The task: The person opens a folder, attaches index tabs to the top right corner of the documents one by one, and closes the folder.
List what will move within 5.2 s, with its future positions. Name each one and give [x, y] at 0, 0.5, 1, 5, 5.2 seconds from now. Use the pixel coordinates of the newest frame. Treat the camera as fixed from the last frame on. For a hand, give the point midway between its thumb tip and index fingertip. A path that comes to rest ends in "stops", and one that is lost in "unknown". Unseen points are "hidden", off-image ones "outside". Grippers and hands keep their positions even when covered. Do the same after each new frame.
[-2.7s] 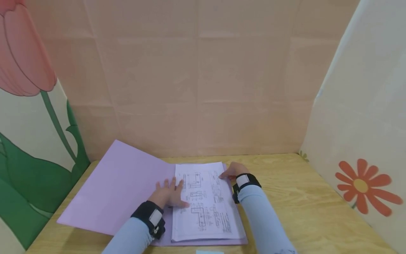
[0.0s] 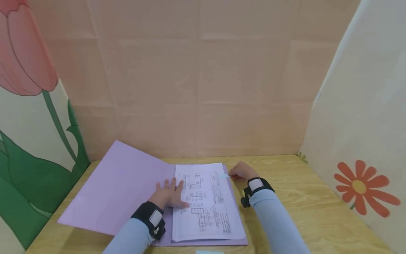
light blue index tab: [226, 176] [130, 169] stops
white sheet with technical drawing: [204, 201] [204, 201] [204, 201] [144, 196] [144, 196]
pad of light blue index tabs: [210, 253] [210, 253] [210, 253] [203, 250] [197, 222]
right hand: [241, 175] [248, 189] [253, 209] [219, 252] [215, 222]

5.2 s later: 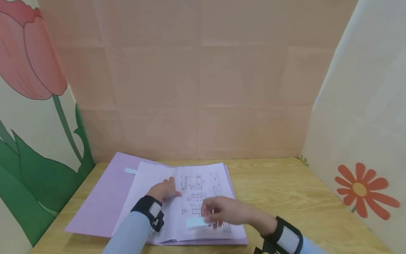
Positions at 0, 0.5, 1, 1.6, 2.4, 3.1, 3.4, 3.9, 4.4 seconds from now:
pad of light blue index tabs: [198, 222] [202, 197] [205, 198] [209, 182] [213, 188] [206, 193] [207, 193] [206, 193] hidden
left hand: [186, 187] [187, 187] [206, 186] [214, 187] [212, 188] [217, 192] stops
right hand: [215, 221] [219, 197] [221, 197] [221, 186] [218, 187] [217, 191] stops

